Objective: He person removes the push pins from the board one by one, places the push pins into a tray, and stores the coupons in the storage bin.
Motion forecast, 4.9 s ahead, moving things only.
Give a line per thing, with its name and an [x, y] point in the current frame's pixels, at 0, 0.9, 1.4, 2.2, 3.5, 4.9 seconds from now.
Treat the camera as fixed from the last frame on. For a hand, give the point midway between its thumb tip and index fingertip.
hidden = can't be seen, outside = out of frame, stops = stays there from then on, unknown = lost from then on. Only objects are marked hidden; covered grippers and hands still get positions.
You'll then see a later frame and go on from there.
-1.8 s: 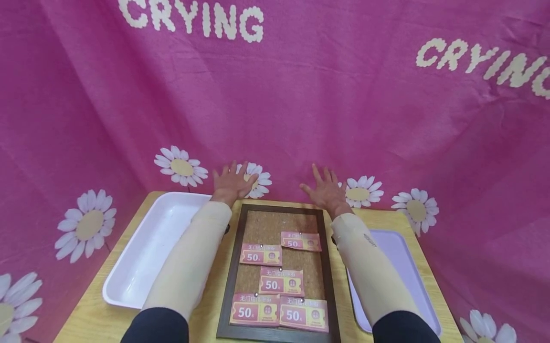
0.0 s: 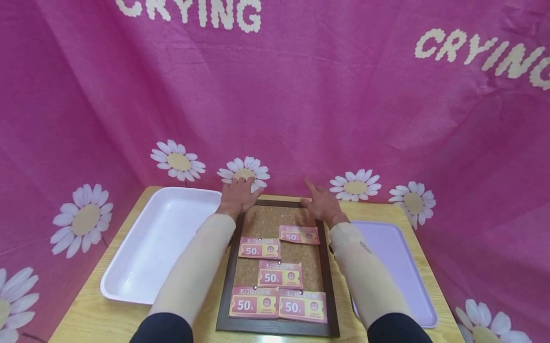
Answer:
left hand: [263, 182] [270, 204] [273, 205] [278, 214] [287, 225] [288, 230]
right hand: [305, 188] [303, 201] [302, 206] [302, 213] [299, 220] [300, 224]

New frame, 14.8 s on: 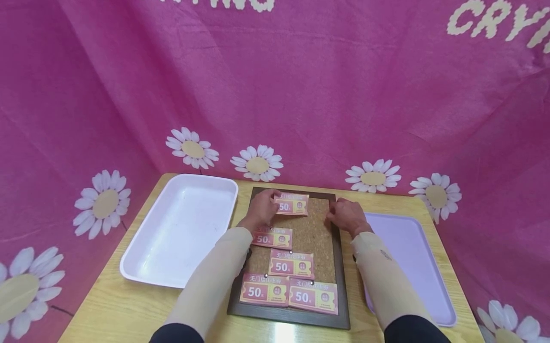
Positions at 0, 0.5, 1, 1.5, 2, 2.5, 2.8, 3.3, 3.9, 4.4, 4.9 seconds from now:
pink and yellow coupon: [291, 204] [279, 194] [264, 187] [249, 186] [235, 187] [221, 193] [215, 199] [207, 211] [206, 218] stops
left hand: [283, 199] [270, 190] [257, 182] [241, 181] [228, 184] [214, 190] [207, 197] [201, 204] [200, 210] [199, 210] [199, 206]
right hand: [332, 213] [336, 213] [341, 213] [347, 214] [352, 217] [358, 221] [361, 224] [365, 229] [366, 233] [366, 234] [368, 227]

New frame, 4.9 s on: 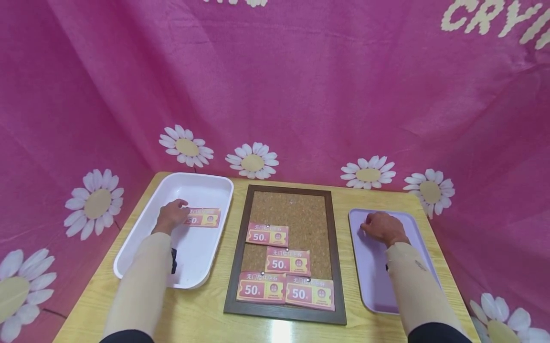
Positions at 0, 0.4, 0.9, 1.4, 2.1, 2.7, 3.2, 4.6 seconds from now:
left hand: [194, 204] [198, 198] [203, 199] [218, 195] [231, 195] [241, 197] [249, 203] [263, 223]
right hand: [364, 224] [363, 215] [360, 215] [351, 212] [333, 210] [324, 211] [315, 212] [288, 220]

